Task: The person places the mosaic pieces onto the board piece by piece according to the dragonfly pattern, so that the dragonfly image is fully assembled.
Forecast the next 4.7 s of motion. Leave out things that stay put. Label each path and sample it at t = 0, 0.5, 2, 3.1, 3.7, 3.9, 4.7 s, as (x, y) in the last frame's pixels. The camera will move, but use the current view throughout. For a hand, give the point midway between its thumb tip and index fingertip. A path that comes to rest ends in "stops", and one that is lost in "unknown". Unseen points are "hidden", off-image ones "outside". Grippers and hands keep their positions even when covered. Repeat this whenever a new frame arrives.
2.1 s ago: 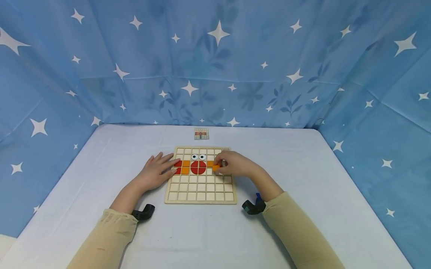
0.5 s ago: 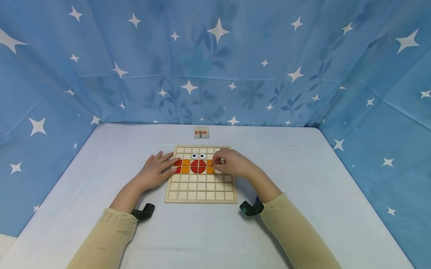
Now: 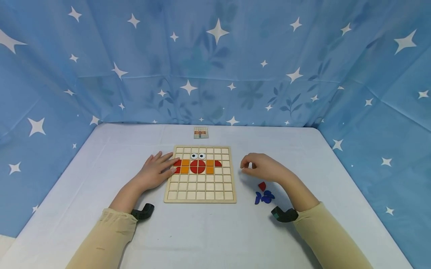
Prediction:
red quarter-circle tile: (262, 186) (263, 188) (249, 171) (218, 169) stops
right hand: (245, 171) (263, 184) (252, 174) (219, 170) (219, 170) (222, 167) (259, 190)

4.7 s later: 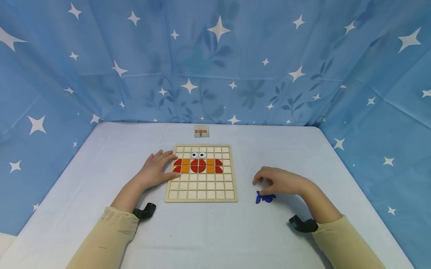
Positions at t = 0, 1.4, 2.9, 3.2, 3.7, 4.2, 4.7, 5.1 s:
blue semicircle tile: (258, 200) (253, 179) (225, 169) (206, 169) (195, 177) stops
right hand: (261, 190) (257, 181) (229, 171) (210, 171) (198, 179) stops

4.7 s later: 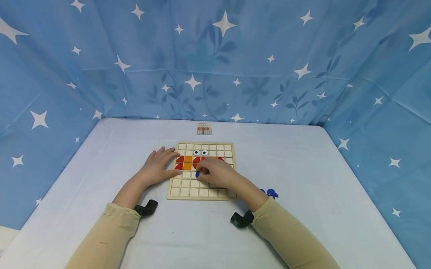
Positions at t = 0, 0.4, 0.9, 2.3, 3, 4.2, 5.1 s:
blue semicircle tile: (263, 191) (263, 191) (263, 191) (263, 191) (260, 184) (239, 172) (204, 172)

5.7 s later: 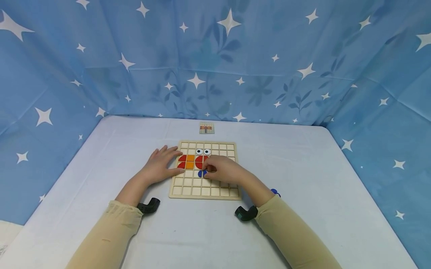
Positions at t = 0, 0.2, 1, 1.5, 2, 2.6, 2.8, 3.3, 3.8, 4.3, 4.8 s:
blue semicircle tile: (269, 197) (269, 197) (269, 197) (269, 197) (269, 197) (261, 185) (261, 185) (261, 177) (261, 175) (260, 173) (240, 167)
blue semicircle tile: (274, 199) (274, 199) (274, 199) (274, 199) (274, 199) (265, 188) (264, 188) (264, 178) stops
right hand: (207, 175) (207, 175) (211, 170) (256, 167) (275, 191) (268, 188) (264, 188) (262, 180) (264, 178) (263, 176) (244, 169)

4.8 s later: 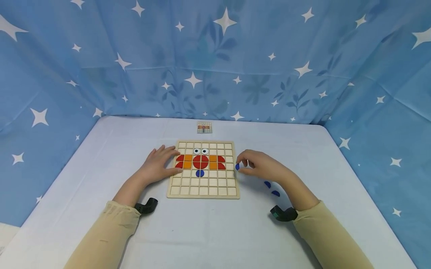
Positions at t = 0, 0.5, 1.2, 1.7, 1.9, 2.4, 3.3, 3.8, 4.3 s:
blue semicircle tile: (238, 167) (209, 171) (196, 180) stops
right hand: (241, 168) (212, 172) (199, 182) (198, 184) (199, 184) (200, 181) (256, 165) (262, 176) (263, 175)

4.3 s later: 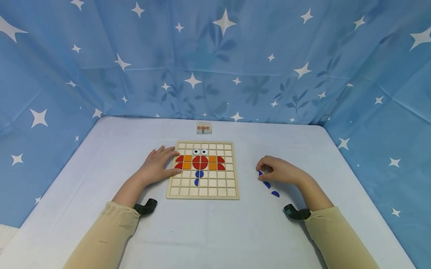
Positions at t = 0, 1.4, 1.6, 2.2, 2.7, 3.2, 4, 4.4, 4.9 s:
blue semicircle tile: (261, 174) (238, 166) (230, 168) (203, 180) stops
right hand: (262, 175) (241, 169) (231, 170) (206, 182) (204, 183) (205, 181) (200, 183) (205, 177) (241, 167)

